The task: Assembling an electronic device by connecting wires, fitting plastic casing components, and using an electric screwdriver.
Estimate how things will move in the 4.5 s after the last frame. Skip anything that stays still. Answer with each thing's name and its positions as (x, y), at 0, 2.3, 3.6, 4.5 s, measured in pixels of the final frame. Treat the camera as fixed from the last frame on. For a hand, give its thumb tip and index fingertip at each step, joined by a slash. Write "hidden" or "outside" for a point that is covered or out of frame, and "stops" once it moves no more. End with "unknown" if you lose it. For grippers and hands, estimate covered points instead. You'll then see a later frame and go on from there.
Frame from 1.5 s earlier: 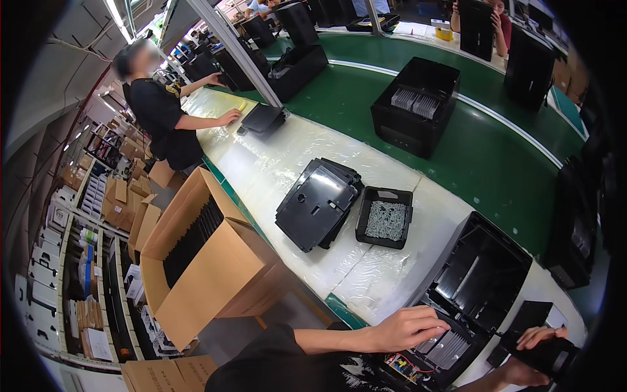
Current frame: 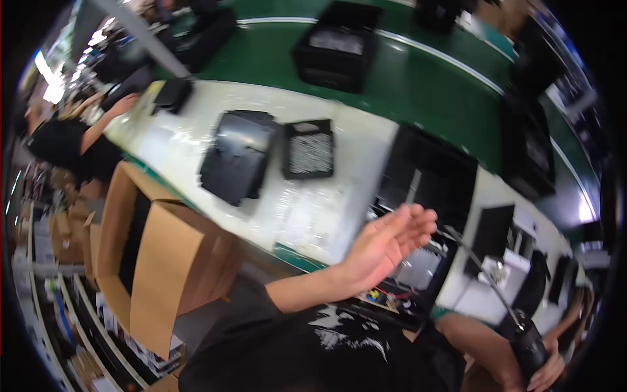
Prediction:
black electric screwdriver: (527, 345) hidden (433, 148) (420, 143)
left hand: (399, 209)/(418, 209) (328, 251)/(334, 242) (312, 236)/(316, 226) unknown

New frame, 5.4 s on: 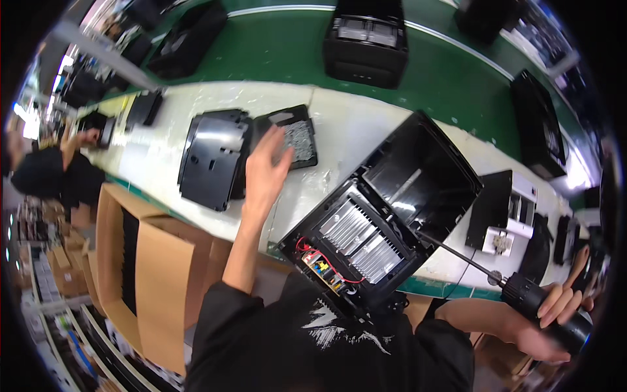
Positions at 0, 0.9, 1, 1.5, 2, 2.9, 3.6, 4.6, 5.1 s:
black device casing with heat sink and power cord: (382, 211) (390, 239) (392, 242) (423, 221) (415, 195) stops
black electric screwdriver: (544, 309) (519, 324) (513, 322) (483, 313) (466, 294) (530, 317) (532, 325) (523, 350) (508, 352)
small silver screws: hidden hidden hidden hidden hidden hidden hidden (378, 187) (406, 216)
left hand: (289, 152)/(284, 136) (366, 173)/(402, 179) (387, 175)/(414, 185) (474, 199)/(476, 212) (364, 108)/(380, 100) (299, 150)/(299, 142) (296, 142)/(291, 139) (356, 175)/(376, 178) (384, 211)/(408, 211)
right hand: (558, 359)/(580, 300) (502, 319)/(526, 298) (488, 321)/(512, 300) (447, 320)/(471, 303) (423, 302)/(446, 286) (548, 328)/(562, 286) (541, 358)/(573, 307) outside/(535, 369) outside/(549, 374)

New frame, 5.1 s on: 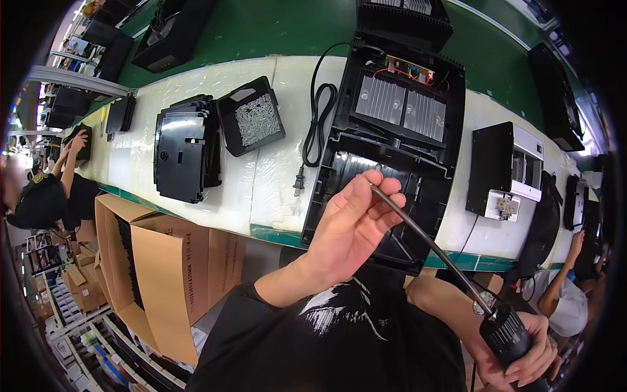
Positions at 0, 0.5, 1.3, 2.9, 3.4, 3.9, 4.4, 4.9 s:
black electric screwdriver: (511, 345) (534, 357) (499, 337) hidden hidden hidden (500, 357) (456, 358)
small silver screws: (371, 184) (323, 201) hidden hidden hidden hidden hidden hidden
left hand: (344, 181)/(373, 178) (340, 209)/(346, 198) (339, 207)/(344, 194) (370, 197)/(388, 188) (355, 183)/(383, 174) (362, 193)/(385, 184) (322, 264)/(339, 275) (303, 184)/(326, 194)

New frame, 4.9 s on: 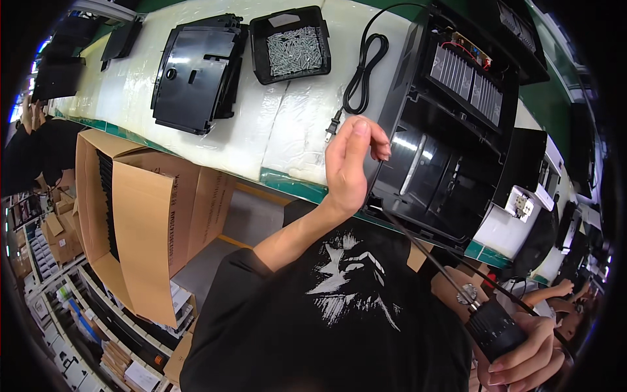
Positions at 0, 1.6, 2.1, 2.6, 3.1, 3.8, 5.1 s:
black electric screwdriver: (502, 341) (464, 320) (461, 308) (459, 301) (455, 295) (543, 335) (514, 220)
left hand: (361, 125)/(382, 144) (391, 135)/(408, 152) (393, 131)/(409, 150) (392, 131)/(408, 150) (396, 136)/(412, 152) (319, 52)/(322, 48) (339, 111)/(349, 81)
right hand: outside/(524, 380) (511, 341)/(439, 329) (473, 352)/(472, 334) outside/(520, 320) (485, 327)/(438, 297) unknown

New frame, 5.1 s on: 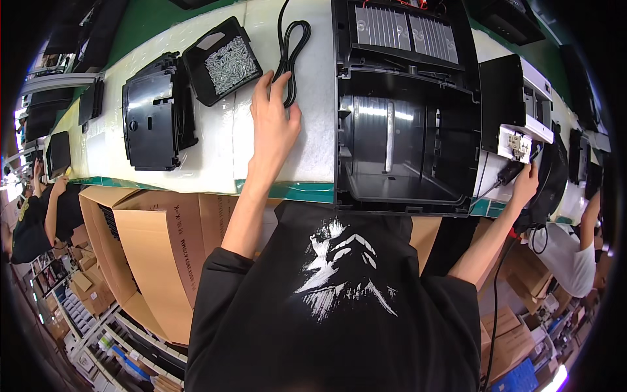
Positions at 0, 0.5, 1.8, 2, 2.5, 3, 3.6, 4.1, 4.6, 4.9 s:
black electric screwdriver: (519, 165) (516, 168) (537, 297) (509, 315) (429, 300) (385, 295) (396, 291) (418, 292) (365, 296) (371, 295)
left hand: (291, 106)/(289, 75) (302, 118)/(306, 93) (363, 187)/(355, 142) (354, 187)/(343, 142) (355, 189)/(345, 143) (357, 190)/(347, 142) (359, 193)/(349, 143) unknown
right hand: (528, 163)/(534, 161) (525, 158)/(532, 161) (560, 352)/(566, 344) (535, 387)/(540, 387) outside/(522, 385) (409, 332)/(420, 326) (434, 358)/(439, 326) outside/(462, 355) outside/(417, 345) (497, 354)/(401, 315)

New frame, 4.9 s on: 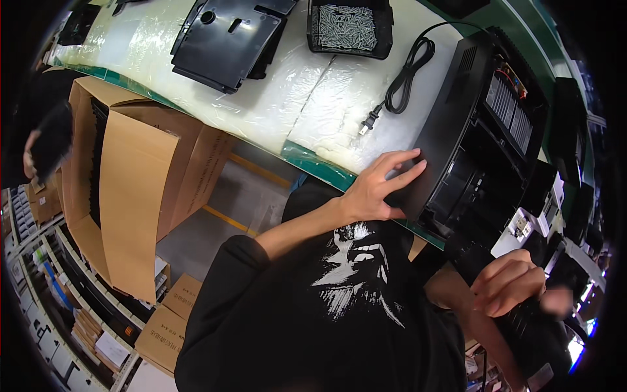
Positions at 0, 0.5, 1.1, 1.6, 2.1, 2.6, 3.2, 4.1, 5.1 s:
black device casing with heat sink and power cord: (475, 147) (475, 147) (475, 147) (475, 147) (475, 147) (486, 142) (564, 80) hidden hidden
black electric screwdriver: (509, 299) (505, 301) (513, 308) (536, 335) (504, 255) (516, 241) stops
black device casing with heat sink and power cord: hidden hidden hidden hidden outside outside outside outside (441, 70)
left hand: (406, 212)/(428, 166) (407, 213)/(428, 165) (402, 211)/(426, 165) (400, 122)/(406, 101) (387, 100)/(402, 69) (422, 166)/(428, 100) (538, 82)/(541, 96) (546, 49)/(543, 50) (454, 165)/(469, 161)
right hand: (539, 340)/(499, 318) (523, 340)/(491, 315) (541, 343)/(542, 307) (551, 357)/(555, 333) (515, 246)/(517, 255) (476, 265)/(475, 231) (520, 210)/(540, 202) (438, 146)/(455, 139) (535, 146)/(537, 133)

